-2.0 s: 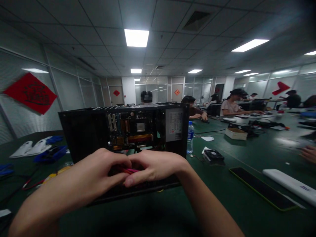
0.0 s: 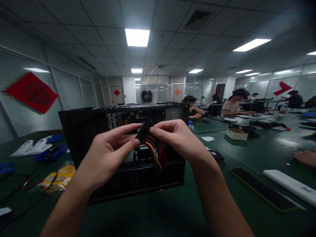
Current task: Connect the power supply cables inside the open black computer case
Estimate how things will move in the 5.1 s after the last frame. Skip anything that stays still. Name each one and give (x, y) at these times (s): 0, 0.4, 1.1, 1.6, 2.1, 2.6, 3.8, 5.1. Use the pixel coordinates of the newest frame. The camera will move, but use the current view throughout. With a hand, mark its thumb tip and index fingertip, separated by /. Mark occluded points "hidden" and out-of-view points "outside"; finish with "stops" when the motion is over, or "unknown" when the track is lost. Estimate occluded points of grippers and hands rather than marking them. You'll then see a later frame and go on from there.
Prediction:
multicolored power cable bundle with black connector: (152, 144) (151, 143) (150, 145) (141, 152) (139, 155) stops
left hand: (144, 141)/(141, 126) (138, 142)/(136, 124) (142, 141)/(144, 135) (135, 142)/(139, 138) (135, 149)/(137, 147) (137, 150)/(138, 151) (138, 152)/(136, 158) (137, 150)/(134, 157)
right hand: (149, 132)/(146, 137) (147, 130)/(146, 137) (154, 139)/(146, 135) (144, 139)/(140, 137) (146, 150)/(148, 150) (149, 152)/(148, 153) (146, 153)/(147, 152) (147, 152)/(146, 150)

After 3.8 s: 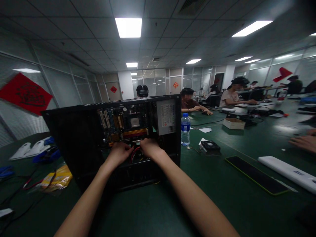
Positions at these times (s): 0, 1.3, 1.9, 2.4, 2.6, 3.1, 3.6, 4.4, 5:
left hand: (133, 148)/(131, 154) (132, 146)/(130, 153) (133, 146)/(132, 152) (133, 146)/(131, 154) (133, 145)/(131, 153) (133, 146)/(132, 154) (133, 148)/(132, 154) (133, 148)/(131, 154) (133, 147)/(130, 147)
right hand: (142, 148)/(143, 147) (142, 147)/(141, 145) (142, 143)/(141, 144) (139, 143)/(138, 142) (139, 142)/(138, 142) (138, 144)/(137, 144) (138, 144)/(137, 144) (139, 143)/(139, 143) (139, 144)/(139, 142)

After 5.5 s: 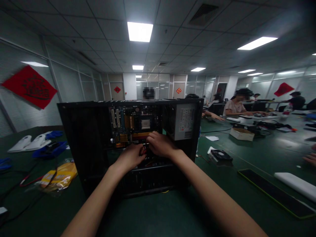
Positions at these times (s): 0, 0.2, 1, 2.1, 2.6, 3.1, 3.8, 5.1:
multicolored power cable bundle with black connector: (144, 150) (145, 150) (150, 156) (152, 158) (154, 158) (153, 158) (153, 158) (141, 163)
left hand: (145, 155)/(142, 156) (146, 155)/(142, 156) (152, 154)/(146, 161) (154, 154)/(143, 164) (155, 155)/(145, 165) (155, 155)/(146, 164) (154, 155)/(145, 165) (137, 137)/(135, 146)
right hand: (150, 144)/(149, 145) (151, 142)/(149, 143) (155, 166)/(157, 162) (156, 134)/(156, 138) (158, 134)/(156, 137) unknown

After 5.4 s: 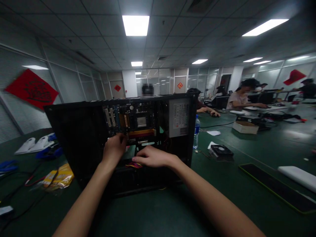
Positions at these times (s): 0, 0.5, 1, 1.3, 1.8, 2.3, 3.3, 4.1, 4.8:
multicolored power cable bundle with black connector: (134, 164) (134, 164) (134, 164) (134, 165) (134, 164) (134, 164) (131, 155) (135, 135) (143, 133)
left hand: (126, 137)/(126, 140) (126, 135)/(127, 144) (128, 138)/(128, 147) (128, 138)/(128, 148) (127, 138)/(127, 144) (126, 139)/(127, 145) (125, 138)/(122, 146) unknown
right hand: (132, 161)/(144, 165) (132, 161)/(144, 166) (133, 161)/(143, 166) (133, 161)/(144, 167) (133, 162)/(145, 166) (133, 161)/(144, 167) (134, 157)/(140, 162) (147, 133)/(141, 142) (142, 135)/(142, 133)

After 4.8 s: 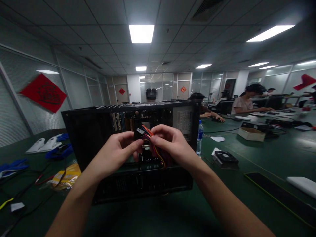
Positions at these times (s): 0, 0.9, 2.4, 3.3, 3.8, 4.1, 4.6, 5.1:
multicolored power cable bundle with black connector: (149, 138) (156, 149) (154, 150) (148, 155) (142, 154) (142, 153) (144, 157) (144, 156)
left hand: (146, 142)/(146, 140) (150, 148)/(153, 137) (145, 148)/(145, 130) (141, 144)/(144, 139) (135, 149)/(139, 142) (134, 148)/(138, 146) (139, 151)/(143, 149) (142, 151)/(146, 151)
right hand: (149, 141)/(149, 139) (152, 140)/(155, 135) (151, 135)/(147, 130) (152, 141)/(145, 134) (154, 143)/(152, 146) (154, 145)/(154, 147) (156, 152)/(155, 153) (156, 155)/(154, 153)

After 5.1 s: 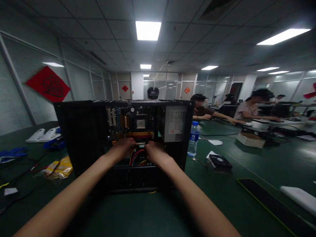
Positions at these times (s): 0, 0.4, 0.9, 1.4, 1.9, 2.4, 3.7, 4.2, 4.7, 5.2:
left hand: (134, 148)/(139, 148) (134, 147)/(136, 147) (135, 147)/(136, 146) (134, 146)/(134, 147) (135, 148)/(132, 152) (134, 151)/(132, 156) (135, 151)/(132, 156) (138, 153)/(132, 158) (138, 154)/(133, 158) (137, 155)/(134, 158)
right hand: (148, 153)/(147, 151) (149, 153)/(147, 151) (149, 153)/(147, 151) (146, 150)/(143, 150) (144, 147)/(141, 147) (142, 147)/(141, 147) (143, 146)/(142, 145) (142, 146)/(141, 144) (141, 150)/(139, 146) (140, 147)/(140, 149)

